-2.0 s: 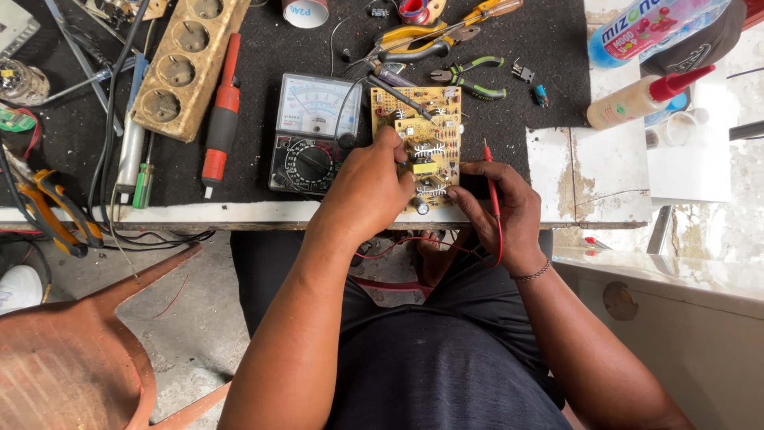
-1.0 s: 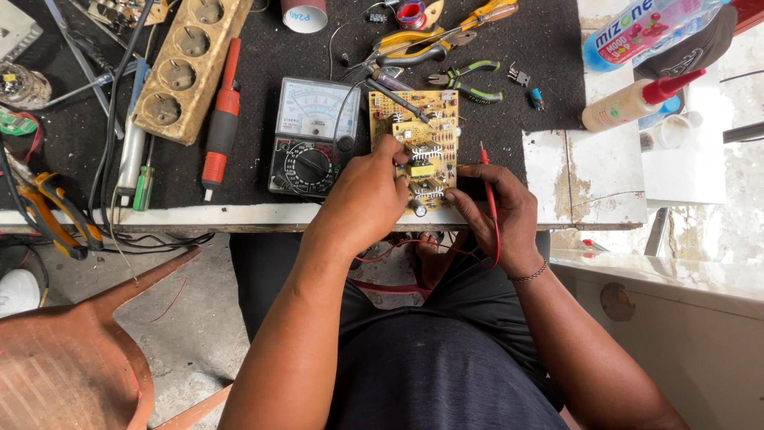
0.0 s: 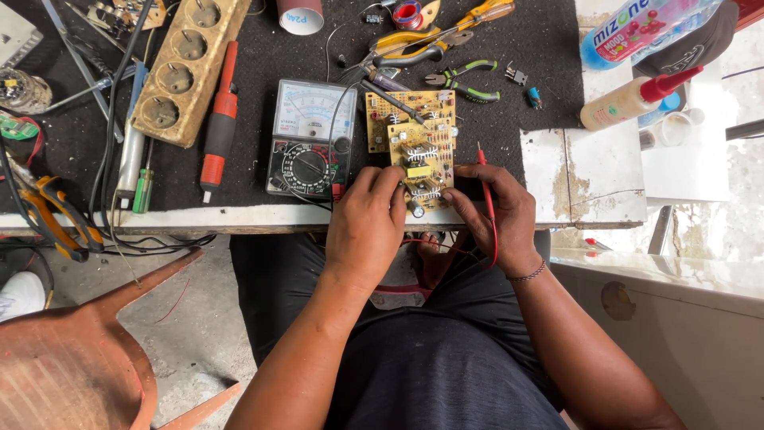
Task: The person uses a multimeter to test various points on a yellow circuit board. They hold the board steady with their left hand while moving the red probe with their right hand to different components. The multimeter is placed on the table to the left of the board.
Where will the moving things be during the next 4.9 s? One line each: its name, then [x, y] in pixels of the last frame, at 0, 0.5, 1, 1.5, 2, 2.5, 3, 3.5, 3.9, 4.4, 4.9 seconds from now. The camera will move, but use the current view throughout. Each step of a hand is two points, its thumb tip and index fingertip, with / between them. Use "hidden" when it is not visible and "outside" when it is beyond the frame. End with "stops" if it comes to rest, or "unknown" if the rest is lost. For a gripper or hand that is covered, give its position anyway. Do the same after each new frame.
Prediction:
red multimeter probe: [486, 184] [490, 186] [490, 188] [506, 183] [508, 192] [487, 227] [483, 223] [480, 223] [479, 222] stops
left hand: [397, 188]/[402, 176] [397, 195]/[402, 176] [398, 191]/[403, 177] [396, 220]/[395, 165] [415, 224]/[388, 155] [417, 217]/[391, 160] stops
right hand: [447, 190]/[463, 170] [455, 190]/[464, 170] [452, 193]/[463, 173] [479, 180]/[482, 160] [489, 187]/[485, 160] [463, 224]/[464, 203] [462, 217]/[460, 203] [459, 217]/[457, 200] stops

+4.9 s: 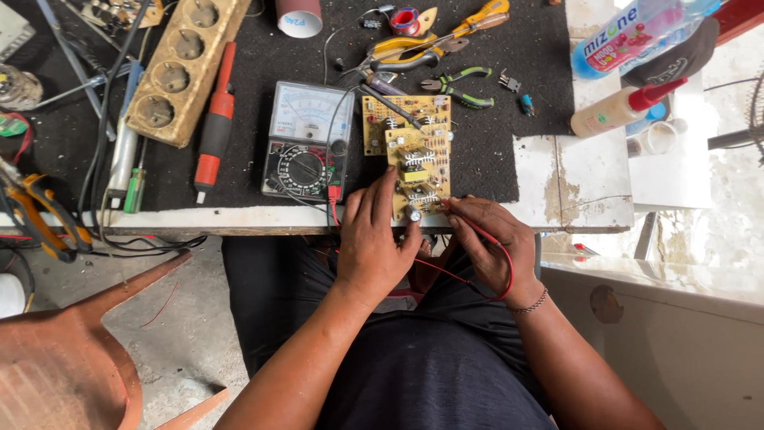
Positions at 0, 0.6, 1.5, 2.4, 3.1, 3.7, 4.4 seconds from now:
red multimeter probe: [472, 223] [476, 223] [476, 217] [476, 218] [474, 219] [474, 221] [490, 206]
right hand: [450, 220]/[449, 205] [453, 219]/[450, 203] [455, 215]/[453, 197] [456, 216]/[453, 199] [453, 215]/[450, 198] [453, 215]/[450, 199] [471, 202]/[472, 183]

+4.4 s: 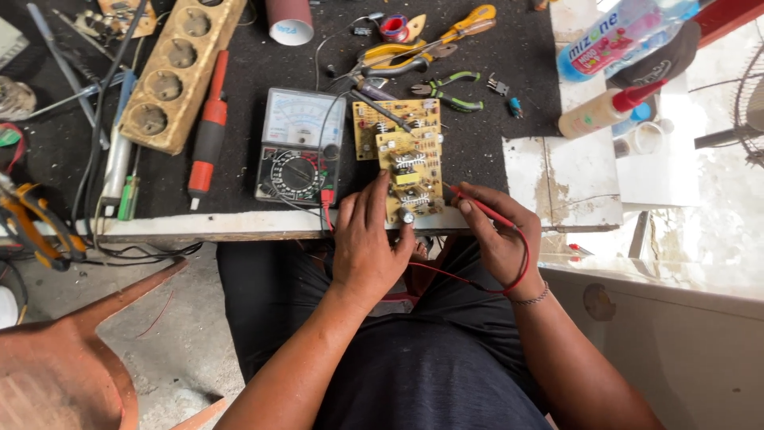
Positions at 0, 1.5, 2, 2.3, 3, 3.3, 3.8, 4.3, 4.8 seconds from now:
red multimeter probe: [481, 207] [478, 182] stops
right hand: [462, 203]/[463, 184] [459, 180]/[457, 163] [459, 179]/[459, 161] [459, 179]/[458, 161] [458, 180]/[459, 161] [460, 180]/[462, 162] [459, 180]/[458, 163] stops

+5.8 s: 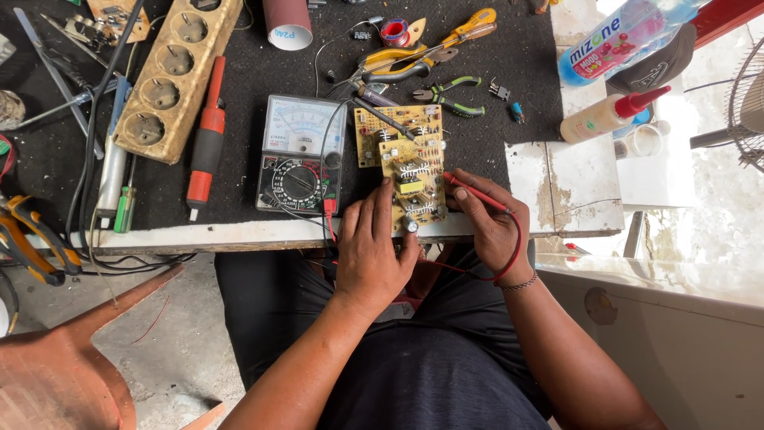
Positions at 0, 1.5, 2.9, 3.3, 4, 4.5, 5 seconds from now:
red multimeter probe: [475, 192] [474, 197] [475, 202] stops
right hand: [454, 188]/[454, 170] [451, 194]/[451, 174] [457, 198]/[458, 179] [455, 201]/[455, 184] stops

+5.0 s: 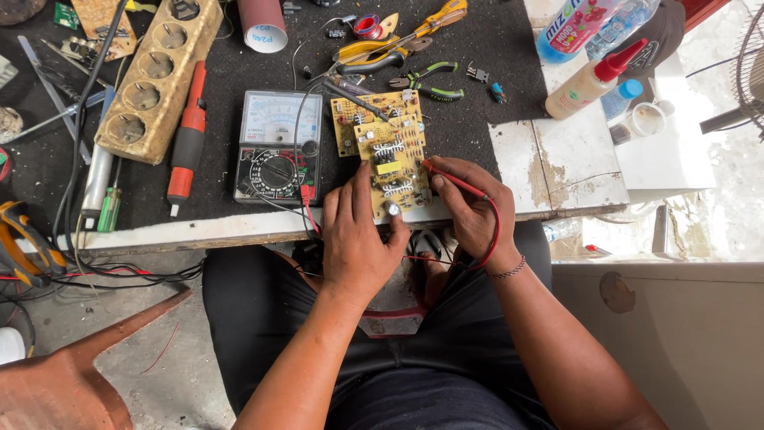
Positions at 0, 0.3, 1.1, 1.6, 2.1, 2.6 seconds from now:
right hand: [438, 177]/[434, 161] [437, 177]/[433, 161] [434, 182]/[432, 164] [435, 181]/[433, 162] [428, 185]/[431, 164] [424, 190]/[430, 168]

